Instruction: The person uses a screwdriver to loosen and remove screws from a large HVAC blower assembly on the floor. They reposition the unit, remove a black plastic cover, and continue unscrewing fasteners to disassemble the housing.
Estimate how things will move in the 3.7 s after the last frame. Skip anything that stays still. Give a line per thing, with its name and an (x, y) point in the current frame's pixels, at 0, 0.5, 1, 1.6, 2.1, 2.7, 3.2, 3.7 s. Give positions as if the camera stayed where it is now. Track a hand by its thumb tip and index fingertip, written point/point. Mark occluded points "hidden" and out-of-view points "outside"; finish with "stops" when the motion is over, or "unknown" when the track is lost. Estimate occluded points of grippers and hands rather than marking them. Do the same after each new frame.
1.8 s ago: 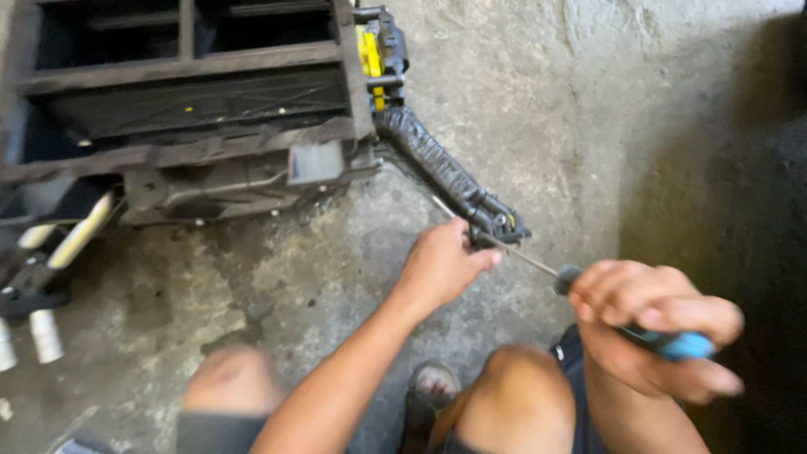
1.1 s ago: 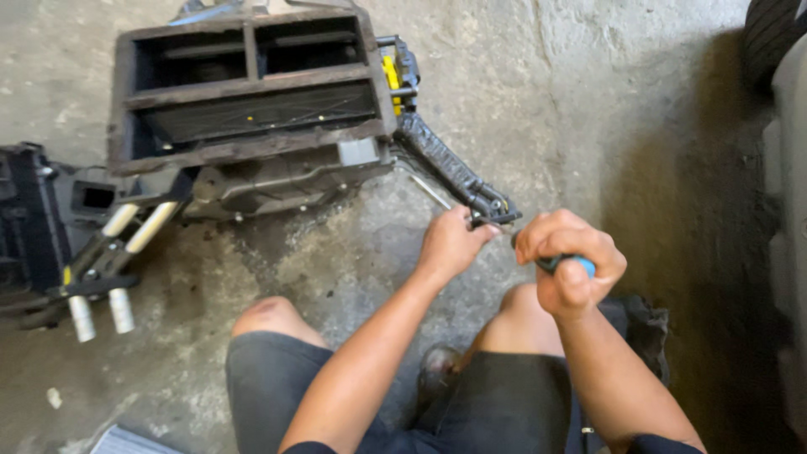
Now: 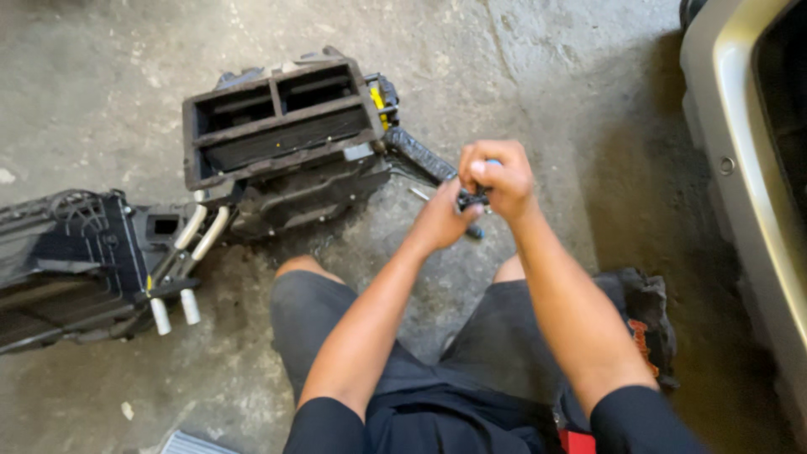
blue and black screwdriver: (477, 189) (482, 169) (483, 149) (494, 166) (487, 166) (485, 165) (499, 177) (539, 165)
black plastic pipe cover: (467, 199) (489, 193) (484, 197) (479, 195) (473, 195) stops
left hand: (481, 211)/(474, 186) (494, 185)/(493, 162) (490, 166)/(476, 140) (472, 191)/(476, 187) (466, 193)/(469, 190) (473, 185)/(469, 178) (448, 204)/(458, 193) (447, 199)/(456, 198)
right hand: (481, 157)/(475, 174) (485, 169)/(488, 152) (480, 166)/(497, 138) (494, 153)/(498, 140) (485, 152)/(498, 139) (481, 178)/(483, 142) (501, 171)/(499, 155) (552, 165)/(549, 154)

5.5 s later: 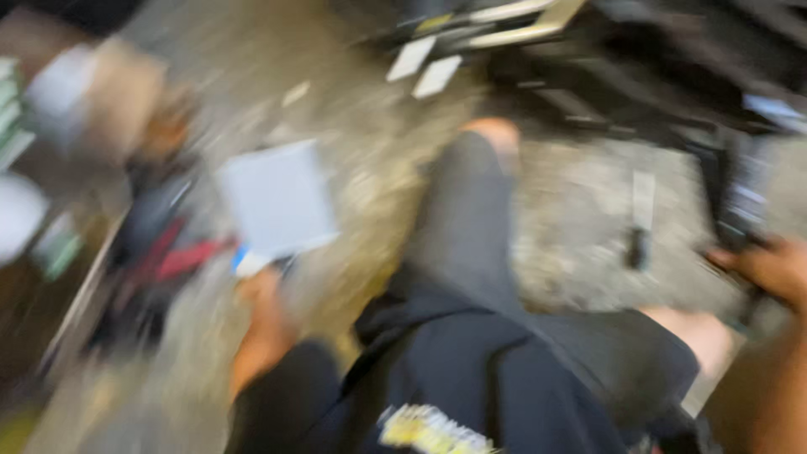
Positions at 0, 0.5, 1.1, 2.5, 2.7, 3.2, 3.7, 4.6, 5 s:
black HVAC blower housing: (681, 57) (627, 62) (584, 45) (564, 23) (573, 10) (570, 14) (602, 19) (593, 26) (590, 26)
blue and black screwdriver: (741, 322) (744, 347) (754, 349) (693, 338) (697, 341) (698, 337) (722, 372) (729, 365) (722, 359)
black plastic pipe cover: hidden (715, 266) (694, 269) (675, 268) (675, 266) (676, 270) (695, 282) (697, 283) hidden
left hand: (261, 266)/(256, 269) (598, 196)/(603, 183) (671, 245)/(669, 258) (663, 280)/(721, 263) (665, 280)/(722, 262) (693, 301)/(734, 278) (677, 296)/(713, 270) (682, 298)/(705, 271) (672, 296)/(709, 283)
right hand: (712, 261)/(749, 263) (694, 285)/(703, 285) (675, 273)/(726, 282) (684, 254)/(665, 266) (684, 254)/(665, 266) (685, 248)/(676, 258) (711, 283)/(695, 292) (719, 276)/(698, 286) (711, 272)/(692, 283)

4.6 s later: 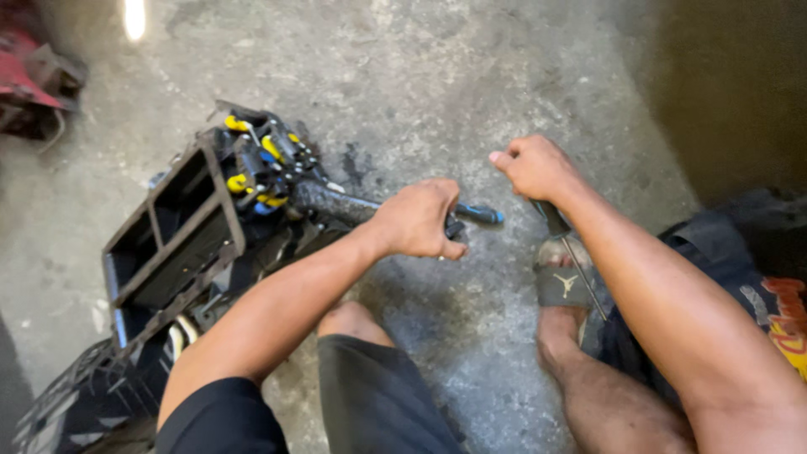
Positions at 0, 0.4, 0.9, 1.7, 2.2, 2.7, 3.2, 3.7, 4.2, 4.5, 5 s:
blue and black screwdriver: (559, 231) (556, 227) (542, 227) hidden hidden hidden hidden hidden (533, 222) stops
teal and black screwdriver: (462, 209) (462, 209) (462, 209) (462, 209) (462, 209) (462, 209) (462, 209) (466, 199) (493, 137) (533, 172) (544, 188)
black plastic pipe cover: (453, 227) hidden hidden (443, 234) (442, 226) (440, 225) (445, 224) (443, 221) (438, 223) (446, 226) (423, 220)
left hand: (463, 250)/(444, 213) (465, 250)/(462, 209) (465, 247)/(463, 205) (433, 261)/(430, 230) (444, 248)/(436, 232) (447, 254)/(440, 243) (444, 257)/(440, 240) (447, 261)/(439, 236) (456, 248)/(445, 236) (460, 255)/(444, 235) (447, 262)/(423, 244)
right hand: (492, 157)/(507, 169) (490, 157)/(506, 169) (474, 157)/(488, 168) (528, 196)/(534, 189) (510, 190)/(511, 188) (483, 205)/(484, 197) (489, 225)/(487, 204) (486, 205)/(485, 190) (505, 154)/(514, 131) (553, 192)/(569, 162) (589, 198)/(581, 160)

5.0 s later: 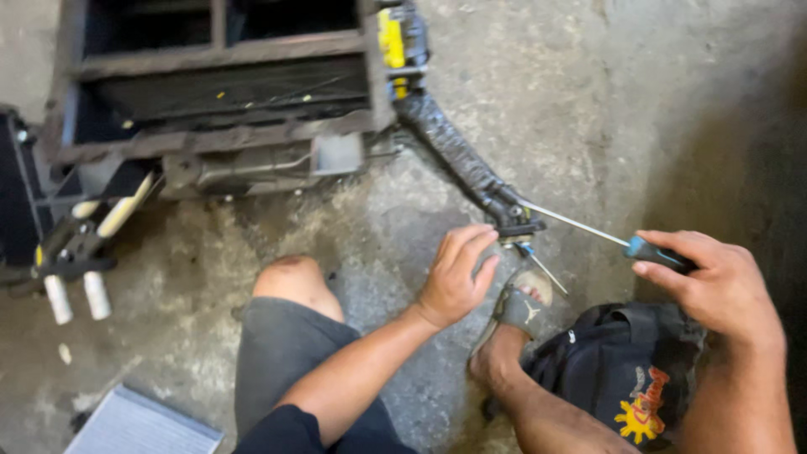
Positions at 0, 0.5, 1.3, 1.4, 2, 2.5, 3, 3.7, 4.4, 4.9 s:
teal and black screwdriver: (636, 247) (636, 232) (523, 112) (508, 107) (441, 74) (464, 78) (510, 59) (471, 83) (447, 82) (452, 103)
left hand: (493, 261)/(490, 236) (507, 237)/(456, 184) (497, 243)/(482, 185) (496, 243)/(483, 185) (499, 241)/(472, 173) (471, 196)/(447, 134) (482, 205)/(449, 135) stops
right hand: (638, 269)/(646, 237) (654, 260)/(654, 217) (595, 77)/(641, 8) (578, 66)/(618, 2) (444, 22)/outside (474, 96)/(476, 51) outside (478, 21)/(477, 5) (436, 25)/(432, 4) (424, 53)/outside

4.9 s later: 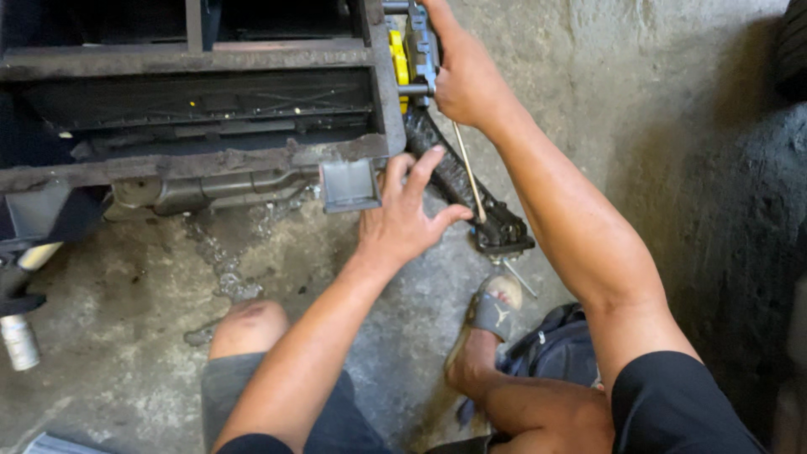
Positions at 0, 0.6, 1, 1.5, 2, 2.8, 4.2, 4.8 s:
black HVAC blower housing: (202, 107) (202, 107) (202, 107) (202, 107) (202, 107) (222, 107) (267, 118) (274, 113)
teal and black screwdriver: (454, 120) (486, 103) (534, 117) (447, 121) (536, 115) (656, 219) (490, 268) (479, 267)
black plastic pipe cover: (502, 232) (502, 232) (502, 232) (502, 232) (502, 232) (504, 253) (471, 238) (480, 243)
left hand: (468, 218)/(438, 148) (465, 214)/(438, 150) (463, 215)/(436, 149) (461, 216)/(434, 151) (466, 224)/(453, 176) (481, 290)/(500, 284) (498, 252)/(493, 233) (485, 211)/(475, 211)
right hand: (412, 60)/outside (480, 47)/outside (546, 72)/(598, 8) (416, 99)/(403, 43) (540, 59)/(560, 40) (696, 193)/(758, 167) (480, 244)/(475, 228) (473, 242)/(473, 235)

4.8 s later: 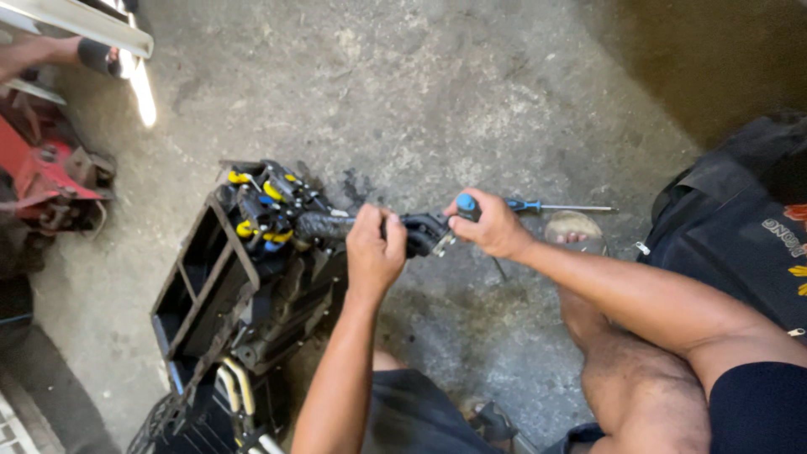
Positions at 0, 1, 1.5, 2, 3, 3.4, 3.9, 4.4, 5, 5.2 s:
black HVAC blower housing: (240, 277) (259, 281) (259, 281) (259, 281) (243, 274) (235, 267) (236, 286) (229, 282) (220, 292) (221, 294)
teal and black screwdriver: (479, 233) (495, 168) (423, 133) (345, 95) (396, 172) (387, 184) (341, 249) (344, 169) (325, 176) (325, 172)
black plastic pipe cover: (422, 233) outside outside outside hidden hidden hidden hidden hidden hidden
left hand: (397, 214)/(391, 220) (361, 436)/(349, 438) outside outside (230, 285)/(204, 282) (201, 302)/(192, 304) (54, 352)/(44, 349) (11, 311)/(17, 308) outside/(12, 323) outside/(14, 328)
right hand: (452, 221)/(452, 214) (459, 155)/(466, 145) unknown

